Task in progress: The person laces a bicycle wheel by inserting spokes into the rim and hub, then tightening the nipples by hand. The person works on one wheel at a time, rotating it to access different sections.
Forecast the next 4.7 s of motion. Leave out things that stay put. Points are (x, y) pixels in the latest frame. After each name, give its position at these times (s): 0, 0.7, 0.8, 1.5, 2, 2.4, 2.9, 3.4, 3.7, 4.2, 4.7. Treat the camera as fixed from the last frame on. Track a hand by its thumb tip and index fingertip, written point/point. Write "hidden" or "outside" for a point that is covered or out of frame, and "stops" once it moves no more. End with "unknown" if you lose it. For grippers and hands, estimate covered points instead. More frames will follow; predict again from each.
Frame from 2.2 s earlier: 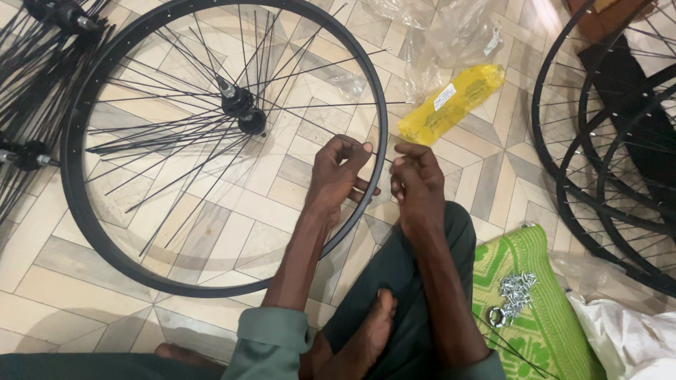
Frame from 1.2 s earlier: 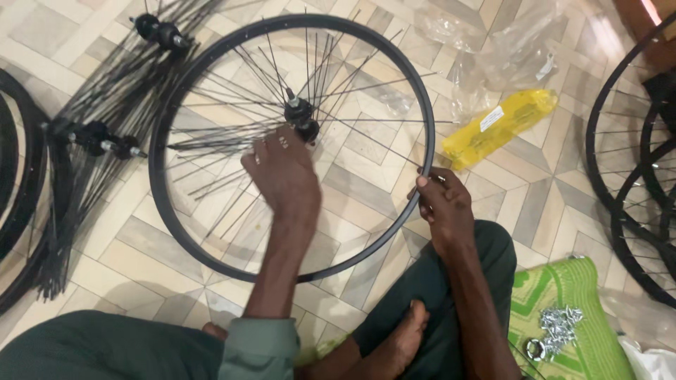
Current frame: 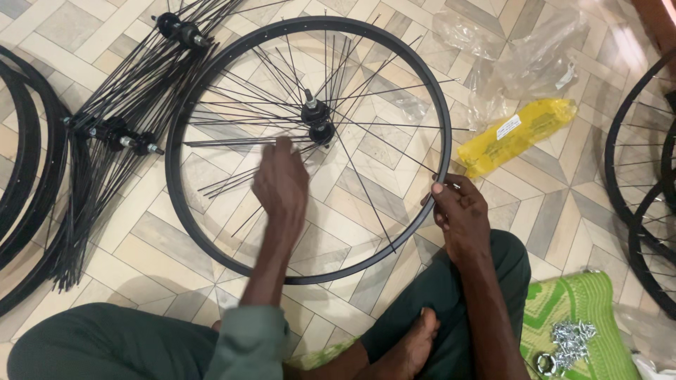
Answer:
left hand: (293, 150)/(290, 146) (407, 197)/(406, 209) (417, 188)/(413, 200) (426, 170)/(422, 178) (421, 177)/(418, 181) (429, 173)/(425, 176) (430, 168)/(425, 174) (431, 171)/(425, 175) (429, 169)/(423, 175) (399, 188)/(368, 172) (417, 192)/(423, 183)
right hand: (437, 185)/(436, 180) (442, 181)/(439, 177) (461, 176)/(446, 175) (486, 184)/(484, 176) (481, 179)/(479, 177) (474, 182)/(469, 176) (463, 194)/(464, 186) (462, 180)/(455, 176) (459, 180)/(457, 174) (458, 180)/(454, 172) (457, 178)/(451, 173)

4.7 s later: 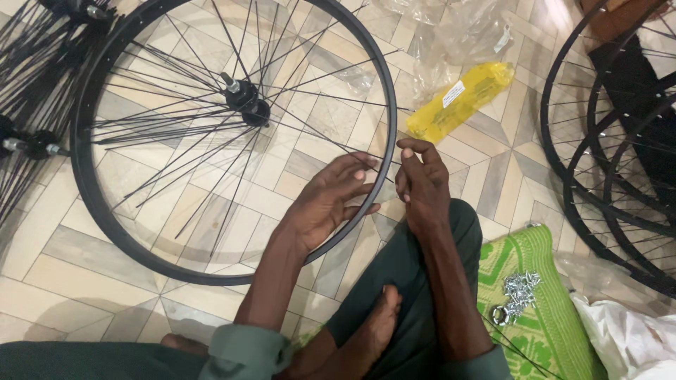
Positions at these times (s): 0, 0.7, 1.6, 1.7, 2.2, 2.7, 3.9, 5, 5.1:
left hand: (366, 171)/(371, 161) (376, 165)/(373, 166) (380, 147)/(377, 160) (380, 146)/(377, 159) (381, 147)/(377, 161) (377, 146)/(376, 161) (268, 167)/(239, 134) (265, 135)/(264, 123) (236, 120)/(231, 107)
right hand: (406, 152)/(400, 147) (420, 167)/(420, 148) (412, 159)/(409, 162) (409, 164)/(409, 165) (402, 168)/(403, 163) (399, 156)/(397, 152) (382, 168)/(376, 164) (383, 165)/(378, 159) (385, 163)/(380, 158)

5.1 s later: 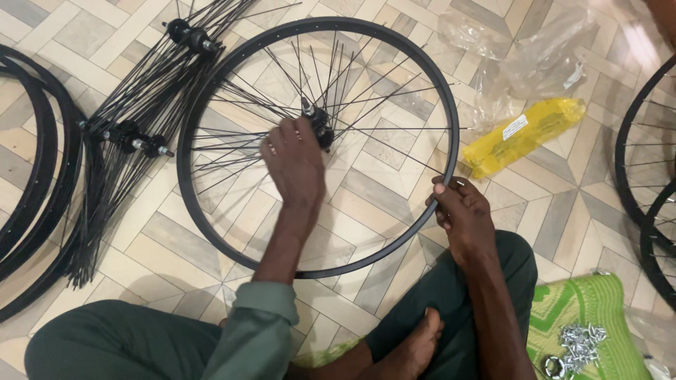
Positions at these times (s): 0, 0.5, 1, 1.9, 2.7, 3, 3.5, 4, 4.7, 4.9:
black bicycle wheel with hub and spokes: (318, 137) (317, 140) (321, 146) (317, 149) (317, 150) (322, 152) (313, 156) stops
left hand: (308, 138)/(306, 127) (297, 154)/(294, 147) (302, 145)/(299, 137) (314, 163)/(323, 166) (403, 194)/(399, 201) (416, 195)/(416, 208) (420, 182)/(422, 195) stops
right hand: (439, 188)/(434, 182) (439, 187)/(435, 181) (449, 191)/(448, 169) (429, 189)/(439, 170) (466, 171)/(441, 169) (495, 172)/(458, 172) (464, 198)/(470, 172) (472, 188)/(471, 178) (469, 180)/(458, 175) (467, 179)/(457, 174)

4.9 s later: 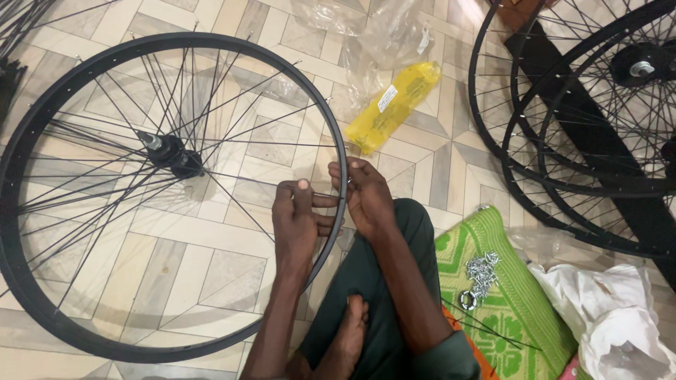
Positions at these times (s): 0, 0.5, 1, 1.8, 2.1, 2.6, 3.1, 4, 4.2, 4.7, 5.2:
black bicycle wheel with hub and spokes: (173, 177) (177, 179) (185, 179) (187, 180) (186, 181) (188, 178) (186, 176) (187, 183) stops
left hand: (302, 179)/(314, 191) (302, 181)/(312, 189) (302, 182)/(311, 190) (301, 184)/(309, 194) (301, 182)/(309, 194) (293, 207)/(288, 202) (148, 218)/(134, 197) (149, 221)/(145, 213) (164, 221)/(153, 218) (177, 222)/(159, 220) (169, 234)/(168, 230)
right hand: (352, 161)/(343, 158) (348, 165)/(341, 163) (345, 170)/(343, 164) (346, 171)/(341, 164) (344, 170)/(339, 164) (335, 167)/(329, 173) (334, 166)/(327, 173) (333, 159)/(329, 167) stops

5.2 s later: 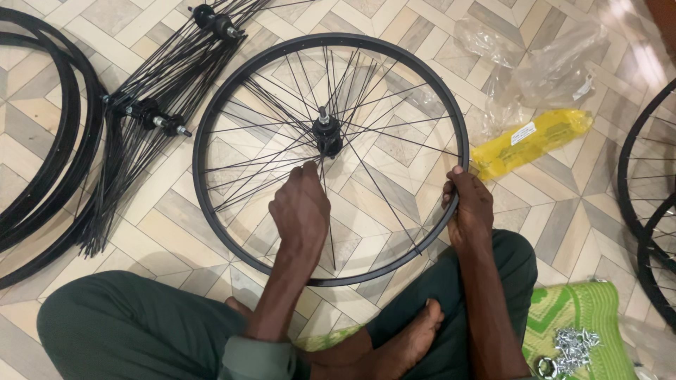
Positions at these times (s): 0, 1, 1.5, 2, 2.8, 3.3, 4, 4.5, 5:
left hand: (312, 182)/(312, 179) (317, 177)/(313, 163) (375, 182)/(351, 184) (324, 193)/(324, 196) (350, 186)/(338, 186) (364, 171)/(348, 166) (399, 193)/(357, 177) (430, 197)/(428, 208) (434, 188)/(433, 204)
right hand: (457, 169)/(450, 175) (458, 169)/(451, 176) (473, 165)/(459, 170) (474, 161)/(461, 165) (473, 163)/(460, 166) (476, 156)/(462, 161) (480, 146)/(469, 152) (518, 147)/(497, 153) (513, 159)/(514, 143)

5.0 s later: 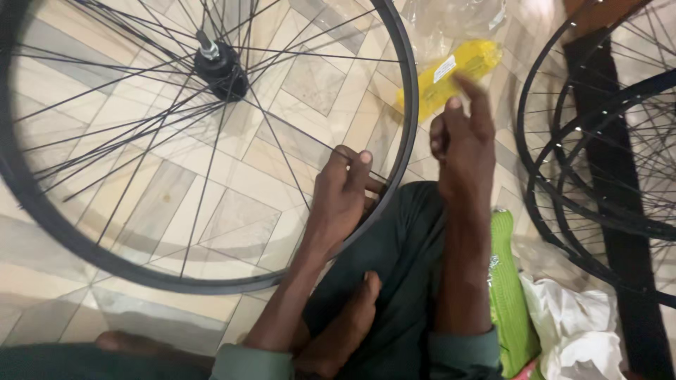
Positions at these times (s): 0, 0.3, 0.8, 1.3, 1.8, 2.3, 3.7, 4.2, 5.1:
black bicycle wheel with hub and spokes: (211, 97) (214, 99) (213, 105) (212, 105) (202, 98) (193, 97) (192, 97) (190, 97) (182, 103)
left hand: (367, 151)/(366, 170) (369, 143)/(369, 159) (367, 139)/(368, 154) (367, 136)/(369, 153) (375, 140)/(371, 157) (374, 139)/(367, 160) (365, 131)/(366, 157) (366, 137)/(359, 164) (351, 135)/(351, 141)
right hand: (454, 108)/(451, 87) (441, 143)/(439, 135) (443, 140)/(437, 141) (432, 140)/(431, 141) (408, 156)/(406, 152) (398, 164)/(397, 160) (404, 147)/(391, 151) (402, 151)/(389, 156) (414, 155)/(416, 139)

